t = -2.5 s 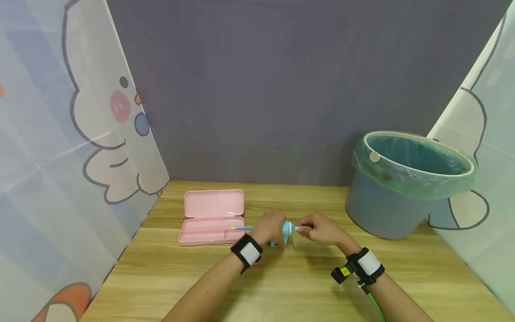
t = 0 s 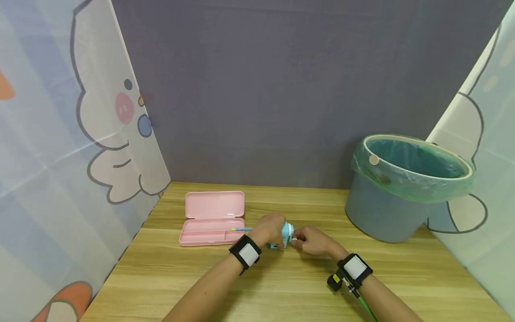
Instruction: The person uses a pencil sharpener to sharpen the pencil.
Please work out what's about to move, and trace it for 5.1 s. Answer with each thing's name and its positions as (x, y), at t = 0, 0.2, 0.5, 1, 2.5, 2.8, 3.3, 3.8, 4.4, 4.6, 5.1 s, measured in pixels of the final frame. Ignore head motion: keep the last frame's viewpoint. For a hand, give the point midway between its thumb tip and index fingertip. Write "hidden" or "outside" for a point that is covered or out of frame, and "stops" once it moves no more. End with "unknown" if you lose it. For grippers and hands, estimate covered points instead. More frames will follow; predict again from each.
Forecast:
left hand: (283, 247) (286, 244) (289, 235) (268, 226) (256, 232) (254, 232) (251, 232) stops
right hand: (294, 250) (293, 248) (298, 241) (291, 225) (269, 233) stops

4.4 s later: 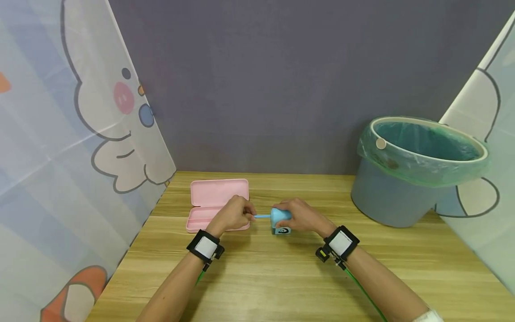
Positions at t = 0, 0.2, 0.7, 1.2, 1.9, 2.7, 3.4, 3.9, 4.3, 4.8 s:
blue pencil: (255, 216) (254, 216) (255, 216) (254, 216) (253, 215) (240, 210) (240, 188) (225, 185) (220, 200) (222, 210)
left hand: (253, 221) (252, 221) (251, 221) (250, 221) (249, 221) (236, 217) (240, 194) (223, 188) (211, 202) (215, 213)

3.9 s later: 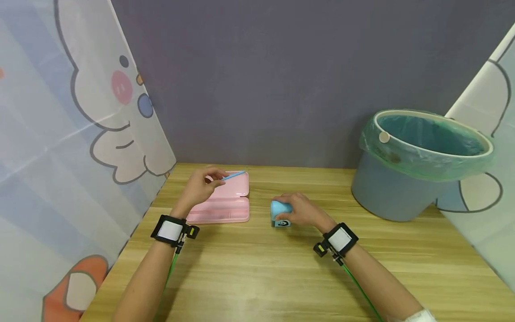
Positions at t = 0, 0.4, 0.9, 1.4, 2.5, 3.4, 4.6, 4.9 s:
blue hand-crank pencil sharpener: (281, 214) (280, 214) (280, 213) (281, 213) (285, 206) (294, 210) (295, 209) (293, 217)
blue pencil: (224, 178) (220, 193) (221, 203) (221, 205) (216, 203) stops
left hand: (223, 181) (211, 195) (215, 206) (214, 206) (274, 209) (285, 219) (266, 214) (259, 210)
right hand: (273, 212) (272, 212) (272, 212) (272, 212) (280, 207) (288, 213) (290, 211) (286, 219)

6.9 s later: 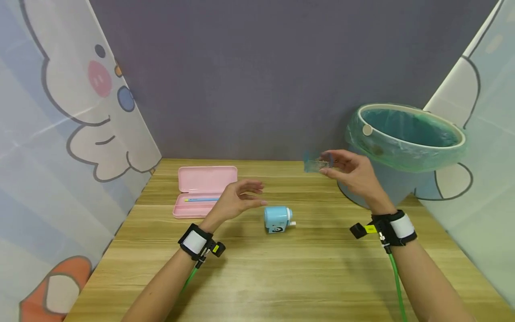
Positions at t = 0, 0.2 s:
clear shavings drawer: (317, 164) (337, 146)
right hand: (326, 164) (349, 148)

